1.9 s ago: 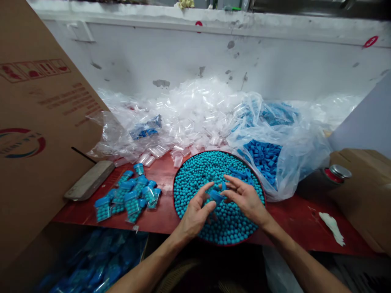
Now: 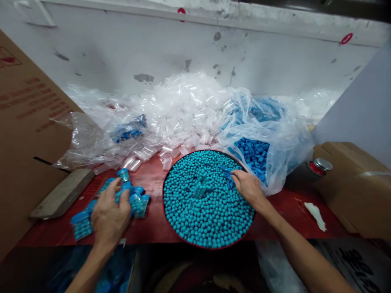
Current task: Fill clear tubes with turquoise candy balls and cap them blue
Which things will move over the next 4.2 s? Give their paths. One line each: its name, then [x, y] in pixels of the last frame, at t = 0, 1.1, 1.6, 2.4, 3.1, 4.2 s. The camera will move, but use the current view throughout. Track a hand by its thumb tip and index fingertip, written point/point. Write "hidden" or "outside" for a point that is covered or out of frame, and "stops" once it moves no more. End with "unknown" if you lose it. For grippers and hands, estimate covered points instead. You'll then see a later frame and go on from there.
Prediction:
clear tube of turquoise candy: hidden [200, 191] [201, 192] [204, 197] [204, 204] [200, 203]
blue cap: [230, 175] [216, 191] [211, 188] [211, 195] [209, 200] [201, 195]
left hand: [132, 191]/[127, 180] [203, 196]/[201, 189] [202, 197]/[203, 191] [208, 204]/[208, 186] [209, 206]/[210, 188] [203, 203]/[201, 191]
right hand: [229, 177]/[227, 175] [220, 192]/[219, 194] [213, 192]/[208, 184] [214, 194]/[214, 196] [213, 195]/[214, 200] [204, 206]/[203, 186]

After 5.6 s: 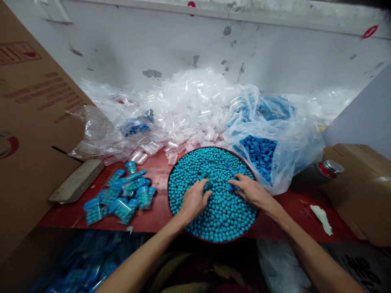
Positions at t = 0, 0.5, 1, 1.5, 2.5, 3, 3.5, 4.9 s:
clear tube of turquoise candy: [208, 186] [210, 187] [209, 184] [209, 181] [208, 189] [209, 201] [142, 184] hidden
blue cap: [232, 186] [228, 184] [216, 179] [213, 177] [211, 182] [208, 187] [150, 180] [146, 182]
left hand: [208, 190]/[208, 181] [212, 189]/[214, 185] [212, 188]/[215, 184] [212, 184]/[214, 177] [213, 189]/[210, 175] [213, 190]/[212, 186] [152, 182]/[150, 173] [211, 184]/[212, 184]
right hand: [238, 187]/[230, 182] [228, 188]/[225, 181] [219, 183]/[214, 177] [219, 180]/[215, 180] [216, 184]/[211, 174] [201, 207]/[208, 181] [221, 186]/[219, 178] [220, 186]/[213, 181]

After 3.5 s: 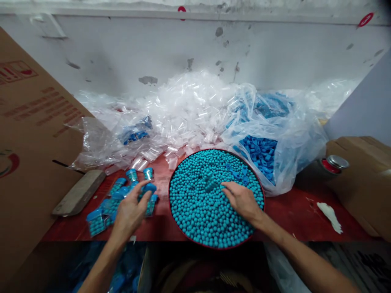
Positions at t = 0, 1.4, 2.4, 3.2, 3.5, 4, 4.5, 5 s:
clear tube of turquoise candy: hidden [210, 188] [208, 193] [213, 204] [212, 208] [133, 195] hidden hidden
blue cap: hidden [217, 188] [209, 187] [211, 192] [210, 195] [136, 187] hidden hidden
blue cap: hidden hidden hidden hidden hidden [245, 177] [214, 177] [219, 182]
left hand: [153, 190]/[151, 181] [212, 188]/[214, 188] [212, 190]/[211, 183] [215, 195]/[214, 187] [214, 197]/[213, 191] [145, 190]/[139, 179] [210, 186]/[211, 176] [213, 185]/[213, 181]
right hand: [223, 190]/[220, 182] [222, 189]/[215, 185] [218, 197]/[209, 185] [206, 212]/[210, 185] [203, 215]/[209, 189] [239, 177]/[243, 173] [218, 178]/[212, 171] [224, 185]/[216, 178]

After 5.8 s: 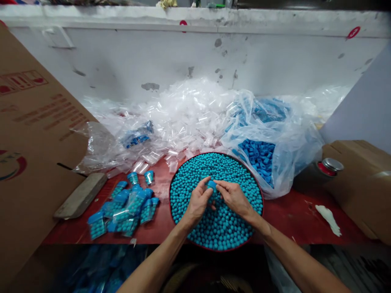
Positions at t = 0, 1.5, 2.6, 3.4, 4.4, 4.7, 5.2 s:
clear tube of turquoise candy: [211, 192] [213, 212] hidden hidden hidden hidden hidden
blue cap: [211, 185] [209, 198] hidden hidden hidden hidden hidden
clear tube of turquoise candy: hidden hidden [203, 179] [208, 181] [212, 177] [214, 182] [210, 194]
blue cap: hidden hidden [254, 158] [226, 185] [227, 178] [221, 179] [220, 192]
left hand: [214, 189]/[211, 178] [216, 200]/[214, 195] [202, 183]/[202, 173] [210, 184]/[211, 178] [215, 181]/[216, 176] [218, 184]/[219, 179] [212, 194]/[213, 187]
right hand: [218, 187]/[210, 183] [206, 221]/[209, 192] [254, 159]/[255, 157] [227, 187]/[225, 184] [228, 179]/[225, 178] [226, 182]/[221, 175] [224, 196]/[218, 189]

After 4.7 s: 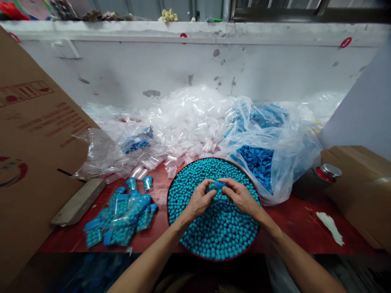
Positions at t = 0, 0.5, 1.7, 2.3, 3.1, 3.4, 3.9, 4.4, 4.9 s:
clear tube of turquoise candy: [212, 188] [207, 201] [209, 212] [207, 209] [207, 215] [209, 223] [203, 221] [193, 222] hidden
blue cap: [219, 186] [218, 199] [209, 203] [206, 202] [206, 204] [207, 209] [203, 208] [191, 208] hidden
left hand: [215, 191]/[216, 186] [210, 201]/[211, 194] [213, 208]/[213, 198] [210, 210]/[208, 193] [208, 210]/[209, 195] [211, 213]/[212, 203] [205, 213]/[206, 201] [194, 210]/[195, 205] [149, 191]/[144, 180]
right hand: [224, 188]/[218, 182] [222, 203]/[215, 196] [216, 207]/[208, 202] [208, 220]/[206, 196] [204, 226]/[209, 198] [203, 228]/[209, 202] [196, 235]/[206, 199] [189, 235]/[193, 201] [241, 192]/[232, 187]

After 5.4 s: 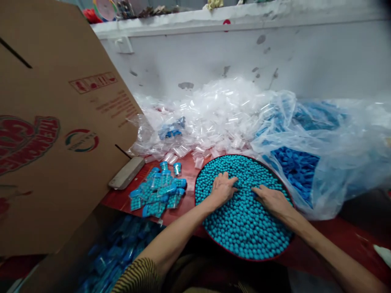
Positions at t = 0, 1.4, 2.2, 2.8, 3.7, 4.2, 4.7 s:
clear tube of turquoise candy: [235, 185] [238, 183] [239, 190] [242, 200] hidden hidden hidden
blue cap: [254, 192] [242, 178] [241, 182] [240, 187] hidden hidden hidden
left hand: [237, 189]/[238, 181] [241, 185]/[239, 175] [240, 189]/[239, 175] [241, 190]/[240, 186] [183, 176]/[182, 167] [178, 185]/[182, 179] [199, 192]/[195, 182]
right hand: [259, 198]/[254, 194] [245, 184]/[240, 183] [242, 189]/[239, 178] [232, 207]/[236, 184] [241, 207]/[241, 186] [241, 249]/[229, 224] [232, 197]/[227, 183]

